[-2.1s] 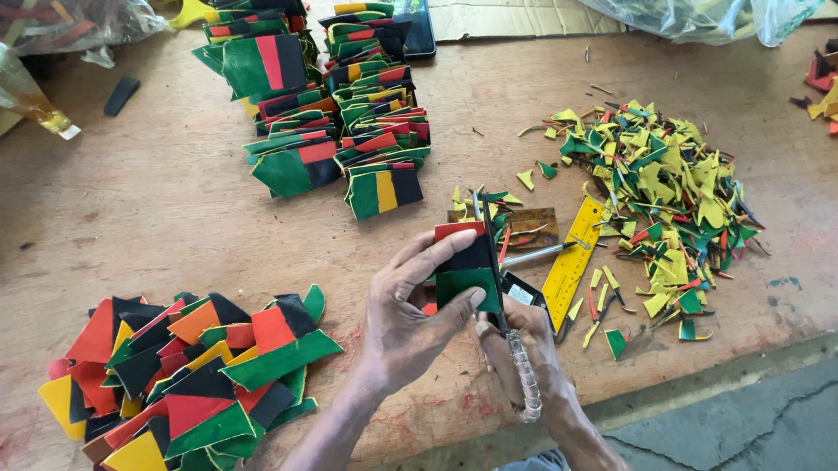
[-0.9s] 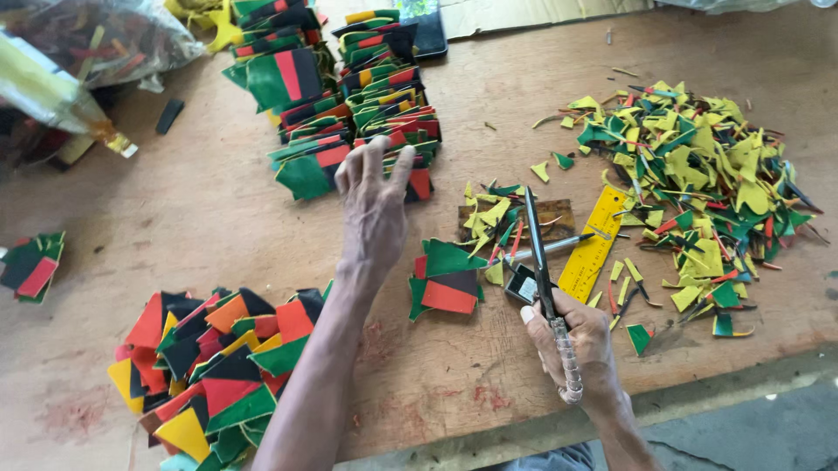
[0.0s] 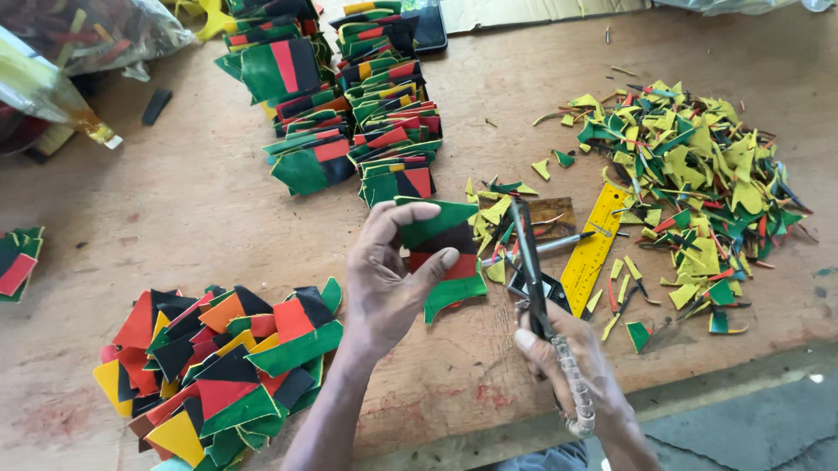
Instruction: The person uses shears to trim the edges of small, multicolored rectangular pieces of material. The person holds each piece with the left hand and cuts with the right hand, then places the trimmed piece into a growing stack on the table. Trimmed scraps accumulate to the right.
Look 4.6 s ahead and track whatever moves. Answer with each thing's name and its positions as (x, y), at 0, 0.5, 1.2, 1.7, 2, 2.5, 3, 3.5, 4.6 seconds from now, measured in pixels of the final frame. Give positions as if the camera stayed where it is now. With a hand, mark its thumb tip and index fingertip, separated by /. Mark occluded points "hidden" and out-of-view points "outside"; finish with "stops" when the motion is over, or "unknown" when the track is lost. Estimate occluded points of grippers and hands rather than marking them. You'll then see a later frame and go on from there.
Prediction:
shears with wrapped handle: (543, 324) (487, 329) (486, 323) (489, 321) (490, 321) (488, 315) (496, 314) (499, 313) (533, 308)
patchwork piece with black wedge between red and green: (439, 238) (411, 234) (406, 231) (407, 229) (406, 229) (415, 240) (418, 240) (426, 249) (436, 257)
left hand: (452, 255)/(436, 218) (433, 255)/(404, 201) (430, 249)/(400, 196) (427, 244)/(403, 197) (427, 245)/(405, 195) (436, 260)/(412, 206) (439, 260)/(417, 206) (450, 270)/(431, 213) (451, 273)/(445, 246)
right hand: (516, 334)/(522, 337) (461, 343)/(480, 340) (459, 329)/(474, 337) (471, 334)/(478, 340) (473, 333)/(477, 345) (462, 323)/(479, 331) (473, 322)/(477, 333) (470, 318)/(477, 329) (505, 316)/(510, 328)

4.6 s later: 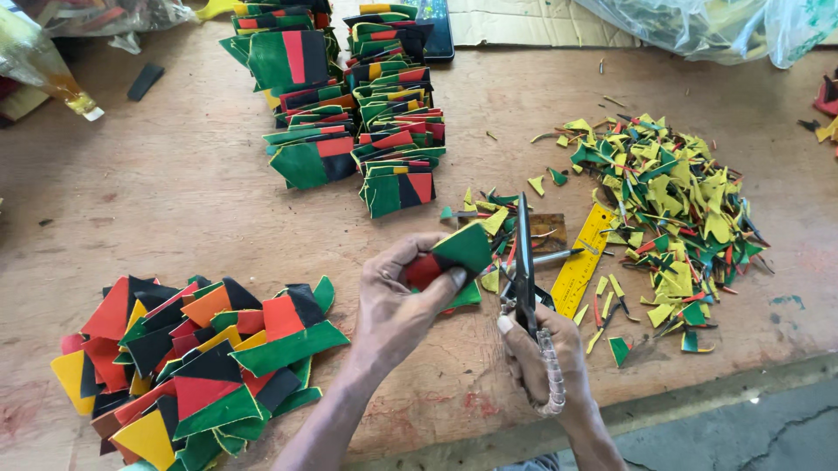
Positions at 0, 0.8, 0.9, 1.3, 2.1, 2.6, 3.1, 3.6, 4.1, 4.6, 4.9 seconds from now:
shears with wrapped handle: (530, 317) (498, 333) (490, 334) (481, 330) (475, 327) (481, 329) (481, 330) (484, 326) (487, 324) (491, 322) (529, 329)
patchwork piece with black wedge between red and green: (448, 258) (414, 227) (414, 229) (412, 226) (406, 226) (412, 229) (414, 229) (423, 235) (431, 239) (428, 240) (396, 232)
left hand: (461, 275)/(457, 248) (435, 251)/(419, 211) (438, 251)/(420, 208) (438, 250)/(416, 199) (435, 251)/(412, 198) (436, 250)/(420, 202) (437, 250)/(421, 202) (447, 256)/(434, 206) (455, 264)/(443, 213) (448, 261)/(426, 203) (385, 243)/(404, 206)
right hand: (504, 322)/(506, 335) (476, 350)/(488, 355) (468, 349)/(486, 350) (452, 337)/(468, 335) (447, 337)/(465, 335) (455, 337)/(462, 351) (459, 340)/(466, 355) (456, 332)/(467, 341) (463, 326)/(464, 336) (471, 332)/(474, 346) (512, 335)/(516, 341)

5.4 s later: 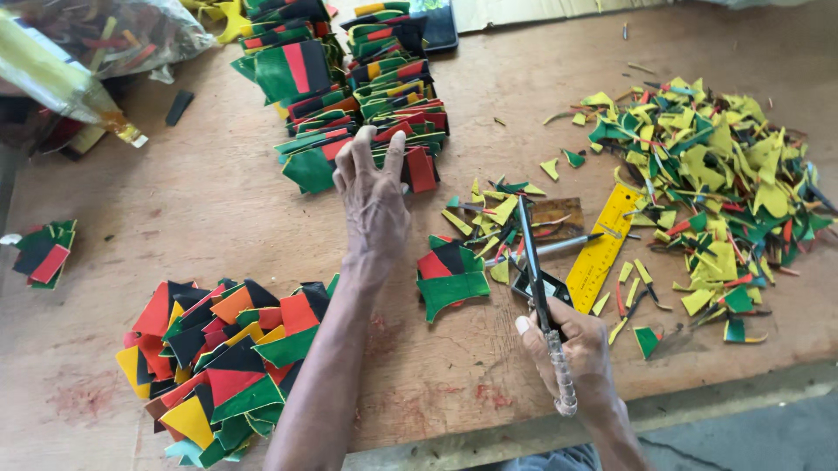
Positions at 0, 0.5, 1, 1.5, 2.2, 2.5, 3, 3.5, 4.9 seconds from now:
shears with wrapped handle: (545, 318) (554, 315) (540, 325) (496, 334) (483, 314) (481, 312) (483, 311) (487, 312) (523, 305)
patchwork piece with curved green edge: (450, 276) (458, 274) (451, 240) (411, 220) (410, 225) (409, 223) (410, 222) (410, 221) (424, 238)
left hand: (387, 186)/(398, 129) (453, 311)/(447, 238) (445, 236)/(443, 216) (415, 237)/(396, 195) (421, 243)/(402, 195) (421, 243)/(399, 195) (422, 243)/(401, 194) (420, 242)/(401, 194) (437, 251)/(425, 227)
right hand: (522, 320)/(537, 337) (531, 318)/(542, 331) (516, 326)/(534, 341) (475, 350)/(493, 347) (456, 328)/(473, 326) (456, 323)/(474, 326) (462, 326)/(470, 326) (466, 327)/(469, 334) (498, 318)/(505, 327)

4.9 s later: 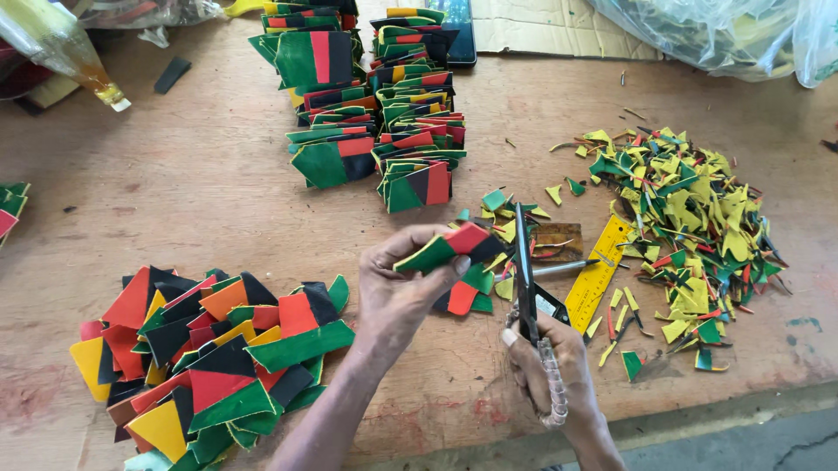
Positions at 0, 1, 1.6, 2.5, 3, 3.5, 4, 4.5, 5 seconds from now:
shears with wrapped handle: (530, 324) (499, 330) (499, 327) (498, 327) (495, 328) (499, 330) (501, 330) (508, 323) (511, 325)
patchwork piece with curved green edge: (449, 249) (447, 231) (447, 231) (448, 232) (446, 230) (450, 233) (451, 234) (469, 246) (471, 251)
left hand: (465, 263)/(455, 238) (459, 255)/(450, 219) (458, 257)/(450, 215) (459, 258)/(451, 215) (455, 255)/(448, 216) (462, 256)/(455, 214) (461, 256)/(457, 213) (477, 272)/(475, 228) (480, 278)/(481, 232)
right hand: (506, 336)/(510, 345) (475, 344)/(494, 344) (471, 337)/(486, 342) (474, 335)/(485, 339) (471, 341)/(483, 345) (480, 341)/(483, 341) (482, 338)/(485, 343) (481, 329)/(490, 334) (489, 334)/(491, 340)

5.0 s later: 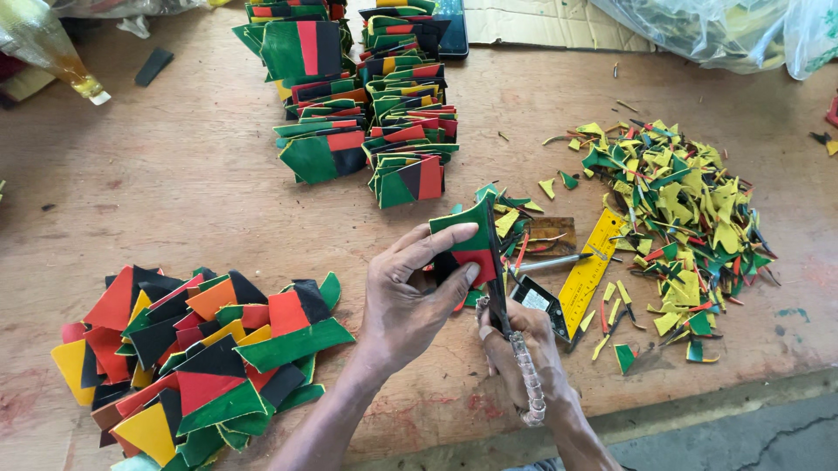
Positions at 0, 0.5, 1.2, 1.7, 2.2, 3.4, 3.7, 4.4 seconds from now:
shears with wrapped handle: (504, 319) (502, 320) (508, 319) (543, 315) (565, 308) (521, 336) (491, 342) (498, 326)
patchwork piece with curved green edge: (463, 246) (464, 249) (476, 268) (431, 218) (408, 188) stops
red and black patchwork piece with green band: (465, 301) (465, 301) (465, 301) (465, 301) (471, 266) (458, 241) (438, 234) (444, 230)
left hand: (473, 273)/(474, 227) (480, 276)/(476, 222) (492, 294)/(492, 238) (442, 237)/(452, 207) (465, 297)/(452, 246) (458, 253)/(448, 219) (446, 246)/(437, 209) (453, 246)/(439, 198)
right hand: (483, 329)/(484, 335) (479, 327)/(484, 337) (483, 322)/(485, 346) (529, 320)/(531, 319) (540, 317)/(539, 330) (498, 348)/(503, 352) (470, 362)/(479, 360) (476, 340)/(477, 340)

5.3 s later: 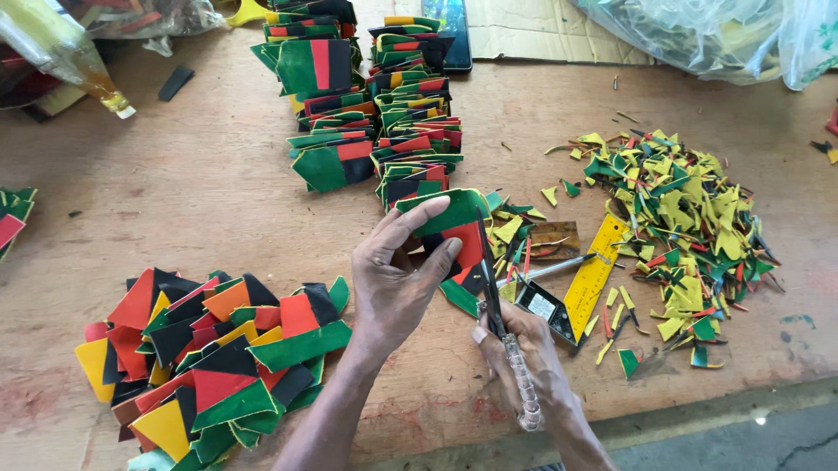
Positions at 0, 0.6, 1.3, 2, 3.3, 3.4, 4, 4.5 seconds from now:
shears with wrapped handle: (496, 321) (497, 322) (499, 321) (510, 312) (539, 310) (537, 315) (507, 328) (502, 321)
red and black patchwork piece with green band: (448, 229) (448, 232) (450, 231) (465, 244) (455, 253) (447, 251) (443, 217) (442, 217)
left hand: (461, 246)/(447, 198) (460, 248)/(449, 201) (462, 251)/(453, 200) (478, 265)/(473, 213) (468, 263)/(468, 240) (464, 260)/(460, 226) (459, 250)/(445, 206) (457, 252)/(443, 208)
right hand: (474, 329)/(484, 337) (478, 330)/(483, 338) (480, 332)/(488, 342) (488, 320)/(490, 329) (514, 317)/(523, 330) (512, 321)/(520, 335) (483, 339)/(493, 337) (477, 330)/(487, 333)

